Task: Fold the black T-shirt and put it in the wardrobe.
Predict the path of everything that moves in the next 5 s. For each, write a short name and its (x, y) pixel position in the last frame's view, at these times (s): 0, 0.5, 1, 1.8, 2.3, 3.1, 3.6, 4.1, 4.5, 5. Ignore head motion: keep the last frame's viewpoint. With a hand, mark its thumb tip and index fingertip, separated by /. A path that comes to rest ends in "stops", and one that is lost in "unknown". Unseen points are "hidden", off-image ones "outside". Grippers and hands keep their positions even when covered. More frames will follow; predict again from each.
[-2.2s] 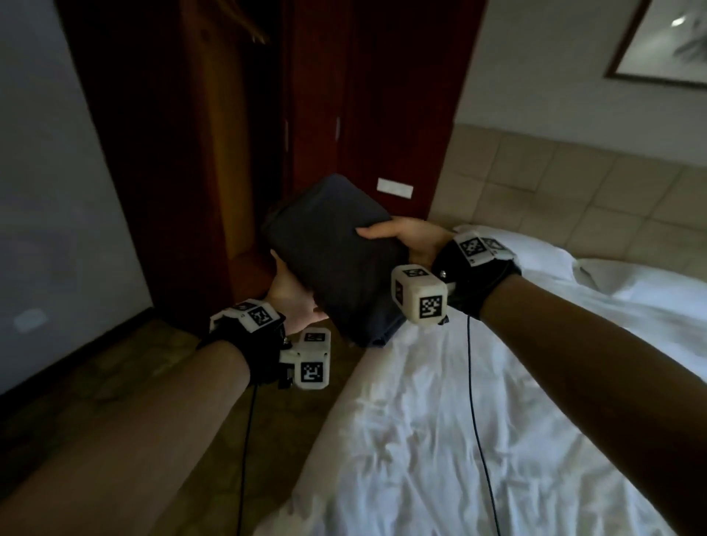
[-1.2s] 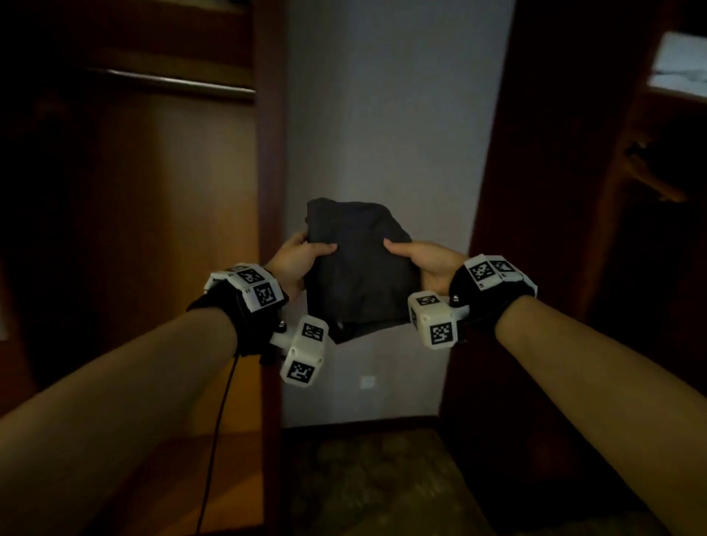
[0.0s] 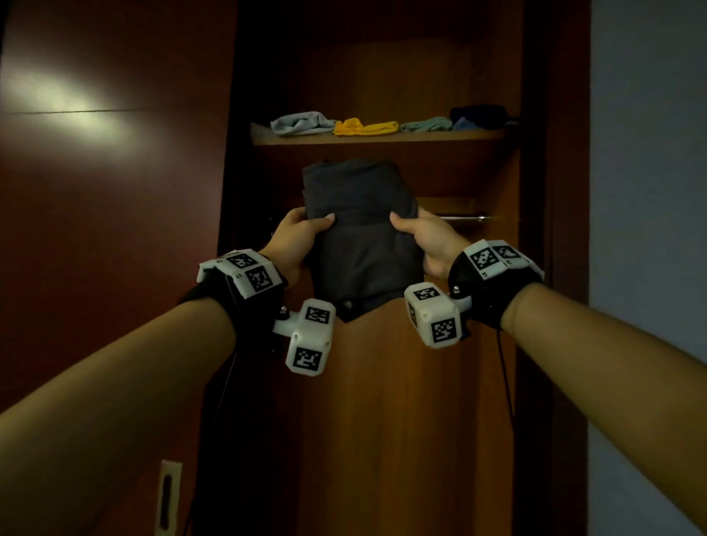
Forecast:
faded black T-shirt: (361, 238) (365, 202) (372, 155) (401, 93) (405, 125) (379, 158) (369, 169) (369, 169) hidden hidden
left hand: (335, 216)/(321, 212) (352, 182)/(349, 180) (355, 174)/(370, 186) (370, 183)/(385, 189) (379, 195)/(393, 202) (385, 225)/(399, 234) (400, 242)/(408, 252) (451, 254)/(463, 267) (627, 261)/(657, 289) unknown
right hand: (387, 216)/(380, 202) (393, 169)/(390, 153) (407, 106)/(409, 94) (435, 54)/(450, 52) (435, 83)/(446, 82) (397, 139)/(408, 107) (409, 148)/(418, 124) (460, 177)/(472, 161) (678, 177)/(701, 157) unknown

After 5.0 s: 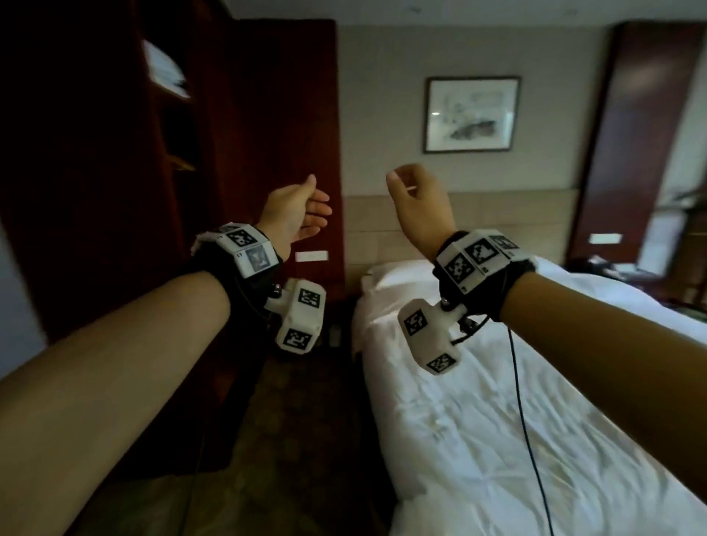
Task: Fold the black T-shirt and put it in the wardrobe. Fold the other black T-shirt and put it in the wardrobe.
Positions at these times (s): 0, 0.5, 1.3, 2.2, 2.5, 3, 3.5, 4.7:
black T-shirt with white neck label: hidden (683, 426) (683, 426) (683, 426) (683, 426) (687, 422) (639, 389) (557, 391)
left hand: (313, 175)/(329, 199) (509, 183)/(516, 201) (543, 223)/(551, 235) (587, 341)/(596, 349) (568, 384)/(577, 391) (572, 389)/(580, 396) (593, 353)/(605, 367) (544, 338)/(537, 332)
right hand: (390, 174)/(390, 178) (613, 204)/(615, 219) (651, 248)/(644, 262) (689, 394)/(695, 401) (668, 428)/(686, 425) (671, 424)/(676, 429) (637, 364)/(636, 366) (559, 310)/(558, 313)

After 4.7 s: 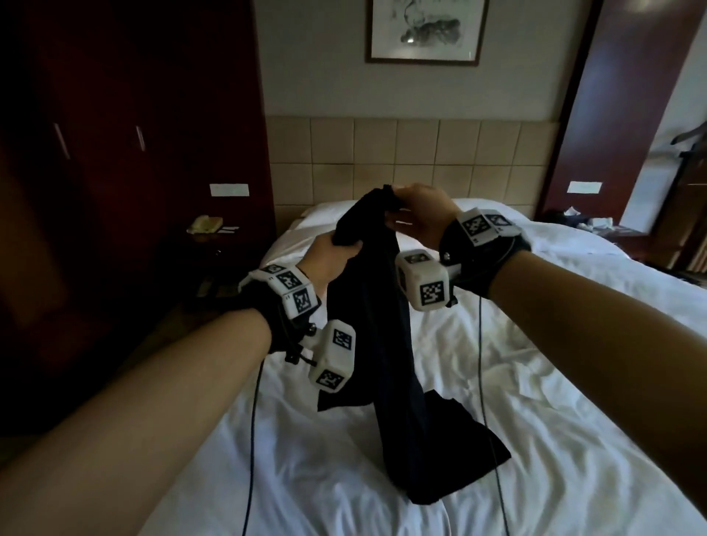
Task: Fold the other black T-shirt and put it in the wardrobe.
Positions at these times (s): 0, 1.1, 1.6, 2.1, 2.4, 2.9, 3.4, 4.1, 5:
black T-shirt with white neck label: (384, 343) (325, 316) (369, 328) (383, 314) (376, 316) (366, 341) (382, 325) (402, 333) (402, 302)
left hand: (362, 243)/(361, 236) (226, 238)/(220, 239) (352, 230)/(346, 236) (329, 237)/(328, 238) (311, 193)/(315, 197) (336, 188)/(347, 185) (367, 231)/(373, 231) (411, 222)/(420, 210) (401, 204)/(407, 188)
right hand: (390, 188)/(385, 192) (377, 222)/(373, 230) (396, 173)/(394, 172) (421, 198)/(439, 194) (443, 184)/(462, 204) (358, 257)/(361, 251) (396, 214)/(381, 205) (455, 115)/(471, 165) (422, 103)/(405, 93)

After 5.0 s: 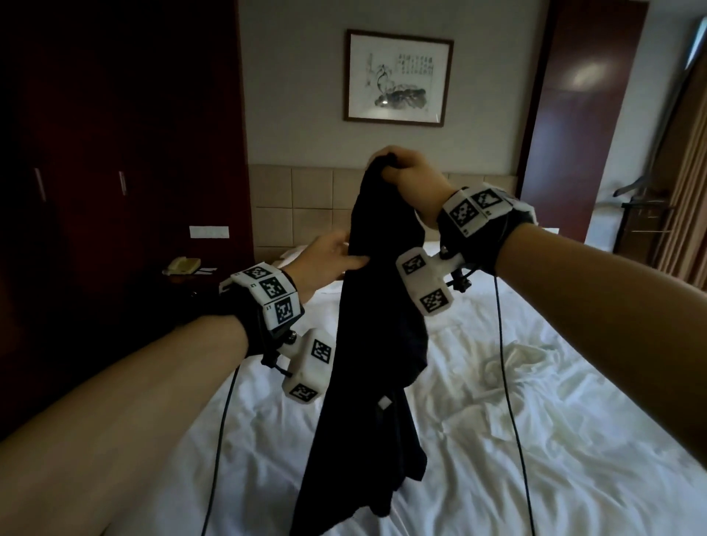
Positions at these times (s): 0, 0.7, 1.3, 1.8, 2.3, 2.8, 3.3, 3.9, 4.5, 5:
black T-shirt with white neck label: (370, 348) (358, 350) (357, 363) (355, 370) (366, 403) (368, 392) (360, 371) (350, 341) (393, 303) (374, 403)
left hand: (369, 258)/(374, 244) (386, 265)/(375, 244) (359, 233)/(348, 219) (324, 276)/(306, 244) (399, 270)/(393, 261) (383, 253)/(385, 244) (323, 290)/(322, 287) (271, 234)/(270, 242) (189, 25)/(165, 18) (279, 237)/(267, 235)
right hand: (383, 176)/(368, 169) (375, 191)/(374, 198) (375, 316)/(376, 297) (377, 251)/(375, 250) (410, 284)/(408, 282) (430, 384)/(410, 373) (436, 267)/(439, 267) (442, 218)/(452, 218) (596, 15)/(612, 3) (482, 232)/(488, 227)

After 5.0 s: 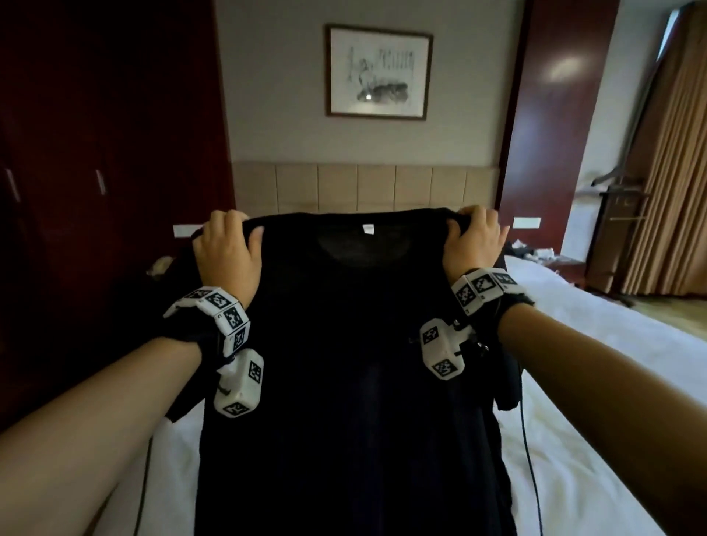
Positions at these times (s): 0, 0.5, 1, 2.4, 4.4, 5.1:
black T-shirt with white neck label: (356, 387) (352, 400) (353, 450) (351, 474) (359, 470) (362, 469)
left hand: (257, 227)/(245, 226) (287, 302)/(282, 302) (304, 360)/(296, 355) (230, 400)/(228, 394) (361, 408)/(346, 393) (361, 408)/(346, 393)
right hand: (456, 218)/(463, 212) (408, 294)/(411, 292) (392, 349)/(397, 348) (334, 390)/(347, 387) (428, 368)/(429, 373) (451, 359)/(462, 352)

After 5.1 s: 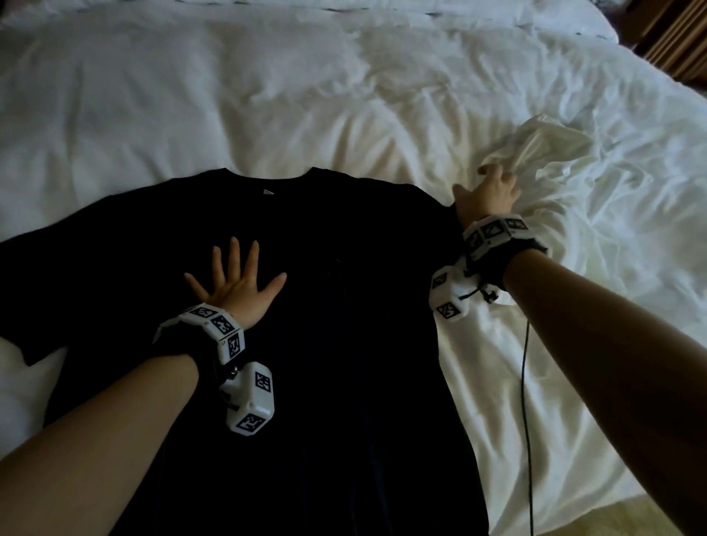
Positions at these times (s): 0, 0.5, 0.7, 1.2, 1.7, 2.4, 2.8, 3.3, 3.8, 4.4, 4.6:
black T-shirt with white neck label: (293, 359) (284, 383) (284, 383) (284, 383) (284, 383) (278, 376) (224, 411) (240, 407) (235, 387) (244, 372) (240, 370)
left hand: (286, 277)/(259, 245) (167, 379)/(156, 314) (114, 388)/(110, 327) (61, 395)/(79, 380) (231, 315)/(230, 317) (203, 299)/(208, 292) (65, 292)/(72, 296) outside/(20, 310) outside outside outside
right hand: (461, 186)/(482, 172) (393, 309)/(408, 269) (384, 288)/(404, 271) (321, 323)/(341, 323) (417, 296)/(440, 301) (405, 228)/(414, 229) (224, 162)/(216, 179) (15, 301)/(43, 293) (180, 222)/(181, 187) (187, 213)/(187, 195) (198, 186)/(199, 185)

